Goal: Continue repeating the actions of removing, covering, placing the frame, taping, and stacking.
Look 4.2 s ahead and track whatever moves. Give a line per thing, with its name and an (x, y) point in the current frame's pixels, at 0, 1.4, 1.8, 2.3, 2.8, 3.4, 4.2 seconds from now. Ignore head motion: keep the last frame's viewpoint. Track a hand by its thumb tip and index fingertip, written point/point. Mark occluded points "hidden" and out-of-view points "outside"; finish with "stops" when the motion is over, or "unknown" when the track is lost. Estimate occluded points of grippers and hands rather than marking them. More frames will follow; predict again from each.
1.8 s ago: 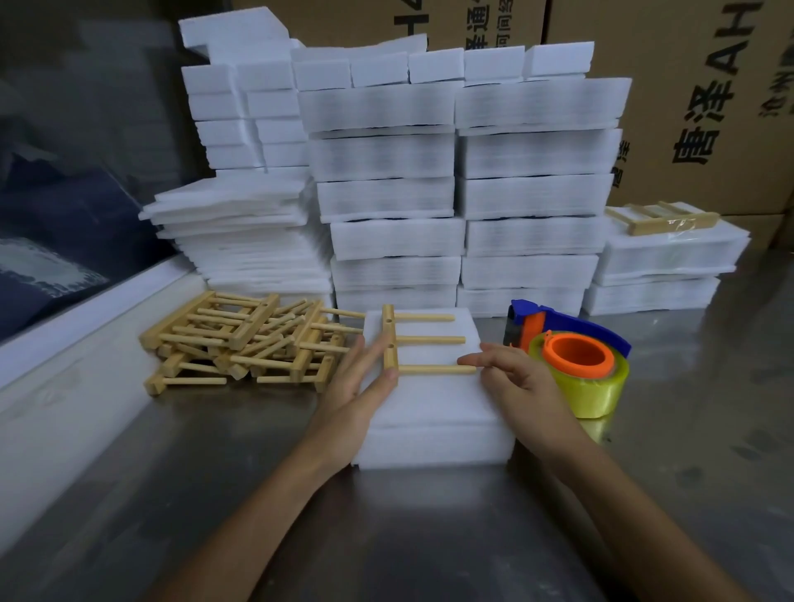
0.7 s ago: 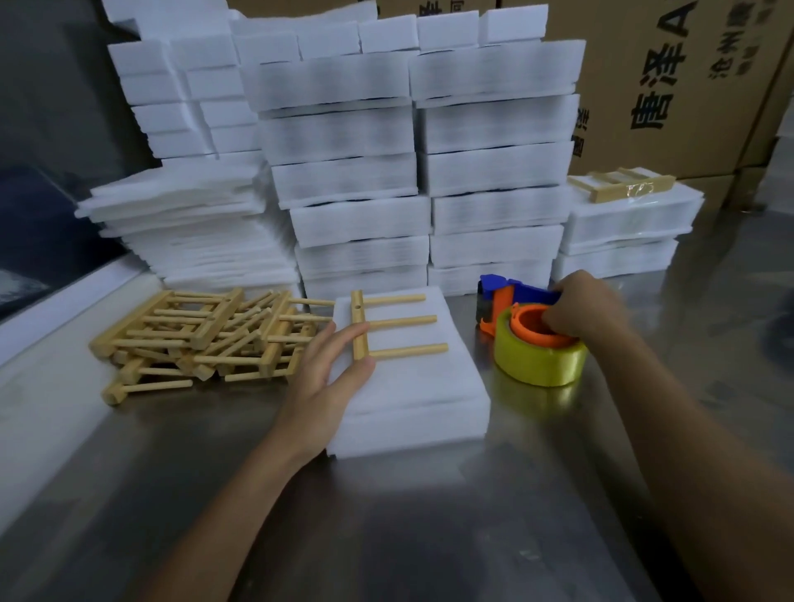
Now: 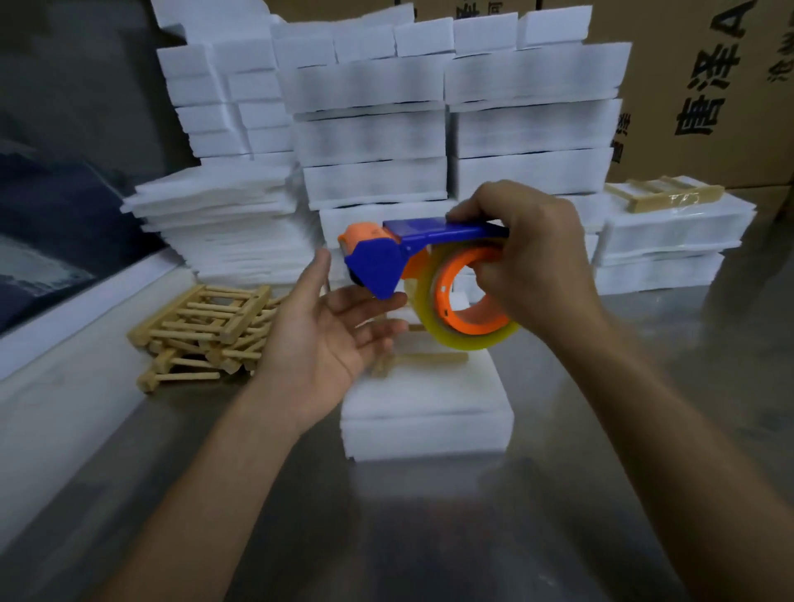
blue and orange tape dispenser: (440, 273) (475, 290) (470, 301) (476, 308) (477, 309) (480, 310) (575, 319)
three-peg wooden frame: (409, 345) (409, 345) (409, 345) (409, 345) (409, 345) (407, 331) (414, 329)
left hand: (339, 253)/(395, 283) (291, 330)/(301, 333) (304, 356)/(315, 359) (341, 359)/(335, 387) (345, 362)/(349, 374) (425, 338)/(374, 323) (435, 356)/(416, 311)
right hand: (484, 256)/(454, 222) (524, 281)/(495, 251) (521, 292)/(490, 267) (521, 292)/(491, 273) (519, 297)/(494, 273) (528, 301)/(504, 277) (615, 306)/(573, 270)

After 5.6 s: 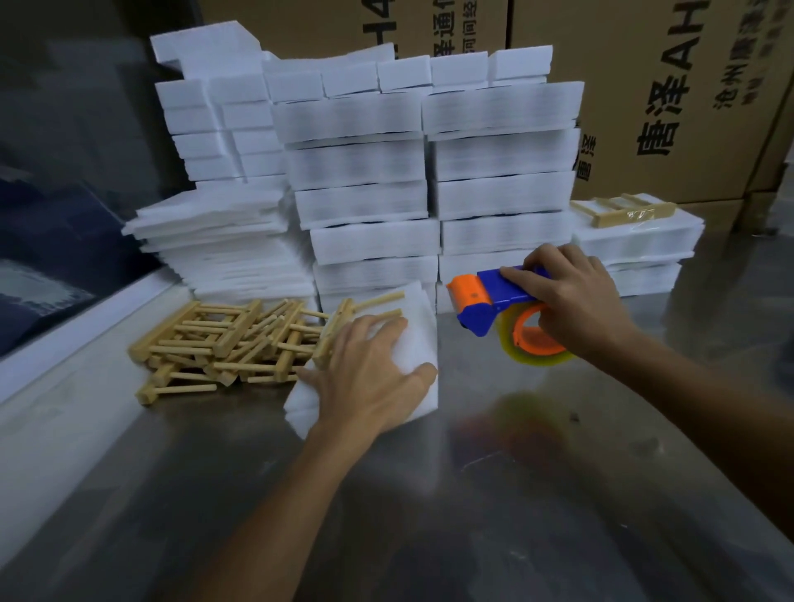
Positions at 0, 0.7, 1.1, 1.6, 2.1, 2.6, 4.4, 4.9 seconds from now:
blue and orange tape dispenser: (515, 310) (521, 328) (515, 303) (540, 340) (541, 340) (547, 347) stops
white foam tray with cover: (372, 360) (358, 348) (355, 344) (378, 376) (378, 373) (382, 377) hidden hidden
three-peg wooden frame: (356, 324) (338, 300) (335, 294) (377, 331) (375, 329) (377, 333) hidden hidden
left hand: (425, 364)/(404, 315) (383, 332)/(363, 294) (384, 331)/(363, 292) (456, 390)/(429, 337) (467, 370)/(424, 314) (331, 331)/(344, 329) unknown
right hand: (551, 296)/(516, 264) (504, 306)/(498, 310) (536, 286)/(505, 261) (542, 330)/(549, 318) (527, 328)/(548, 317) (524, 277)/(536, 251) unknown

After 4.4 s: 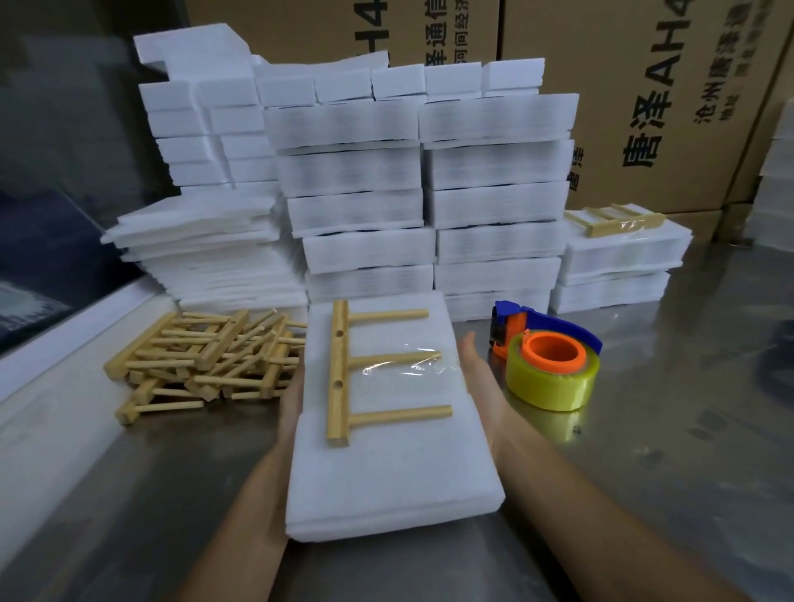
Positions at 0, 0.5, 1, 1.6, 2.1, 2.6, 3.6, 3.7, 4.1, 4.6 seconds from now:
white foam tray with cover: hidden hidden (379, 341) (636, 255) (690, 198) (636, 193) stops
three-peg wooden frame: hidden hidden (394, 289) (682, 208) (705, 164) (627, 166) stops

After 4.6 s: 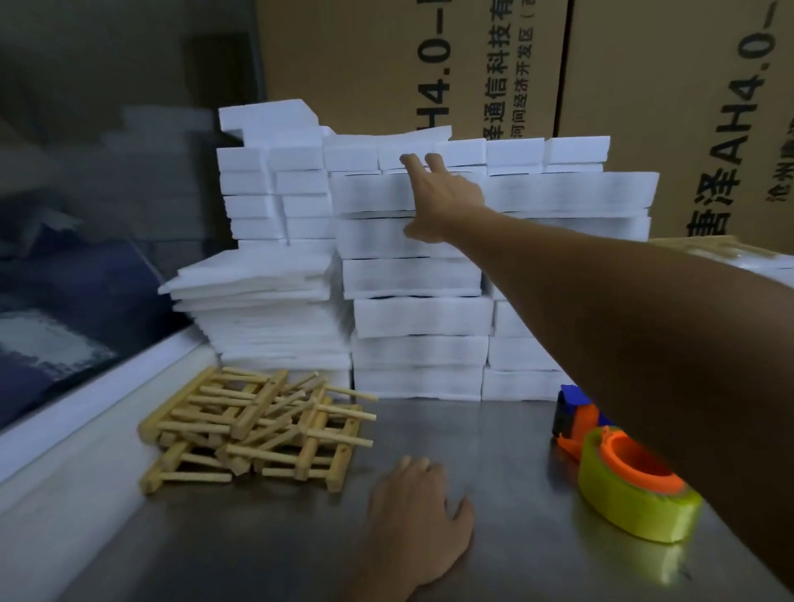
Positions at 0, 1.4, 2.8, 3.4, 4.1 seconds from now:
foam tray with six glass cups: (404, 194) (436, 461) (479, 496) stops
left hand: (473, 493)/(439, 499) (306, 431)/(366, 419) (354, 331)/(351, 324) (291, 269)/(285, 269) (262, 324)/(262, 303)
right hand: (416, 226)/(409, 161) (519, 492)/(504, 439) (539, 450)/(520, 451) (544, 441)/(524, 441) (544, 445)/(526, 445)

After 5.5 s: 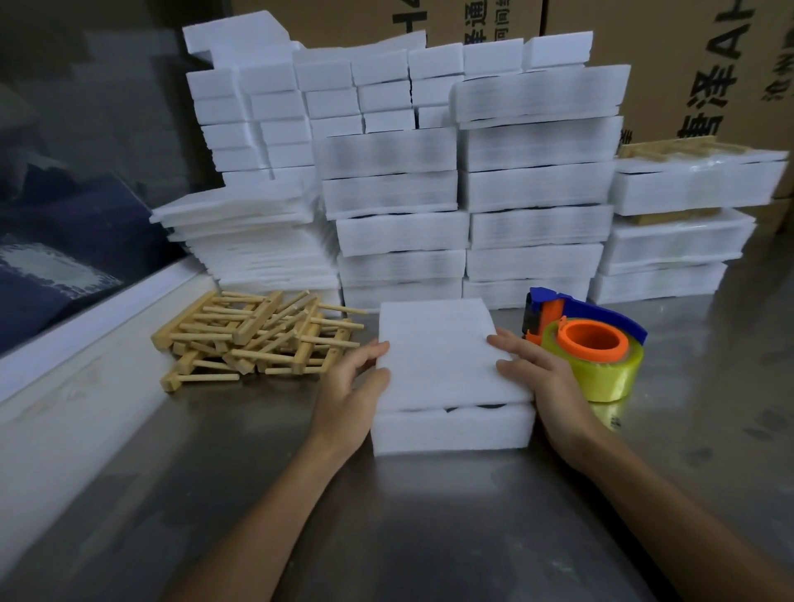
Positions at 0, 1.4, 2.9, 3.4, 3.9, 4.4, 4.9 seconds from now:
three-peg wooden frame: (233, 318) (249, 322) (428, 325) (432, 332) stops
left hand: (388, 370)/(393, 343) (255, 320)/(254, 323) (454, 356)/(453, 348) (417, 352)/(415, 337) (409, 333)/(410, 342) (345, 357)/(365, 345) (395, 330)/(396, 308)
right hand: (495, 365)/(485, 338) (497, 360)/(485, 339) (499, 357)/(485, 335) (496, 360)/(474, 346) (479, 355)/(480, 355) stops

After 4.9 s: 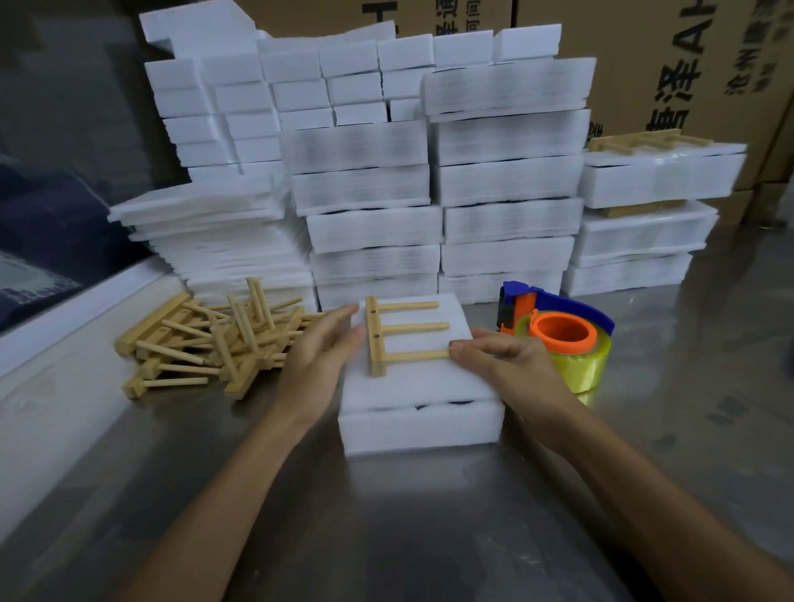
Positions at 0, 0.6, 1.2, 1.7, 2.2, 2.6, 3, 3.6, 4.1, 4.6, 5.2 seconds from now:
blue and orange tape dispenser: (558, 338) (558, 338) (552, 339) (452, 260) (392, 268) (399, 272) (455, 279) (462, 304) (464, 310) (458, 312) (456, 315)
left hand: (365, 328)/(366, 305) (385, 342)/(387, 314) (385, 342)/(386, 313) (341, 285)/(352, 284) (337, 305)/(349, 296) (311, 294)/(317, 297) (285, 310)/(293, 311) (304, 328)/(310, 330) (319, 334)/(321, 363) (335, 353)/(330, 361) (341, 327)/(345, 330)
right hand: (455, 347)/(449, 345) (501, 296)/(492, 287) (563, 324)/(576, 316) (499, 251)/(463, 212) (444, 250)/(426, 227) (464, 250)/(444, 229) (519, 269)/(491, 241) (525, 302)/(493, 272) (521, 303)/(492, 278) (508, 299)/(488, 278) (482, 288)/(465, 273)

